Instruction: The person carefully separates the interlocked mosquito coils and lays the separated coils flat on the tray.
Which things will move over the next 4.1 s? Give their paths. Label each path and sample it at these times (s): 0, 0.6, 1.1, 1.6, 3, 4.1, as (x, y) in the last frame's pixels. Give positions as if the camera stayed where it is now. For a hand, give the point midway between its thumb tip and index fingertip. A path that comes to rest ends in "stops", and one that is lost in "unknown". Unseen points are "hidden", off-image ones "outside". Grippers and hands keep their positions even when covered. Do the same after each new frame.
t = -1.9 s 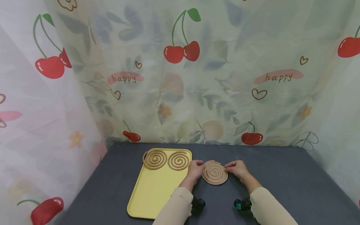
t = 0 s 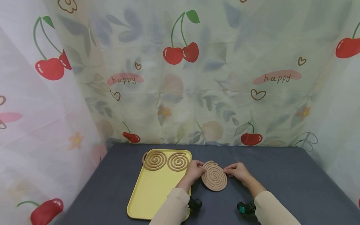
brown spiral mosquito coil: (214, 176) (212, 179) (210, 184) (210, 190) (212, 203) (212, 203)
brown spiral mosquito coil: (215, 177) (213, 180) (212, 185) (211, 191) (213, 203) (213, 204)
left hand: (205, 166) (203, 168) (202, 172) (202, 178) (207, 188) (207, 189)
right hand: (222, 169) (220, 171) (218, 175) (219, 178) (220, 190) (220, 190)

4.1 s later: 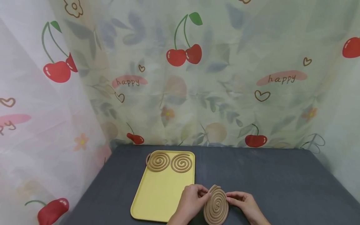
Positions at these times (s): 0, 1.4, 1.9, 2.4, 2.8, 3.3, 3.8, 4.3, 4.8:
right hand: (223, 192) (219, 182) (219, 182) (220, 184) (219, 186) stops

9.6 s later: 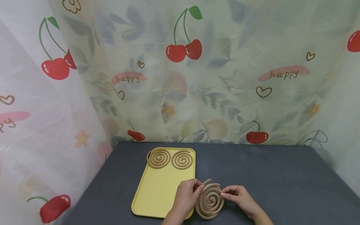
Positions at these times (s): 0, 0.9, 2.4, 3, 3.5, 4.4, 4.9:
brown spiral mosquito coil: (208, 199) (208, 199) (201, 191) (192, 185) (184, 178) (158, 175) (155, 177)
brown spiral mosquito coil: (211, 200) (213, 199) (216, 191) stops
left hand: (203, 183) (202, 182) (191, 175) (182, 171) (172, 167) (146, 169) (142, 172)
right hand: (219, 190) (221, 188) (224, 183) stops

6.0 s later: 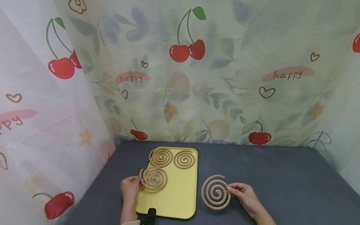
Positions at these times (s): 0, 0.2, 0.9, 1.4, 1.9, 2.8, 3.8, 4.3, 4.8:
brown spiral mosquito coil: (216, 192) (216, 192) (216, 193) (216, 193) (216, 193) (216, 191) (207, 185) (198, 179) (187, 179)
right hand: (225, 185) (225, 184) (225, 185) (225, 185) (225, 185) (224, 182) (216, 177) (206, 171) (195, 169)

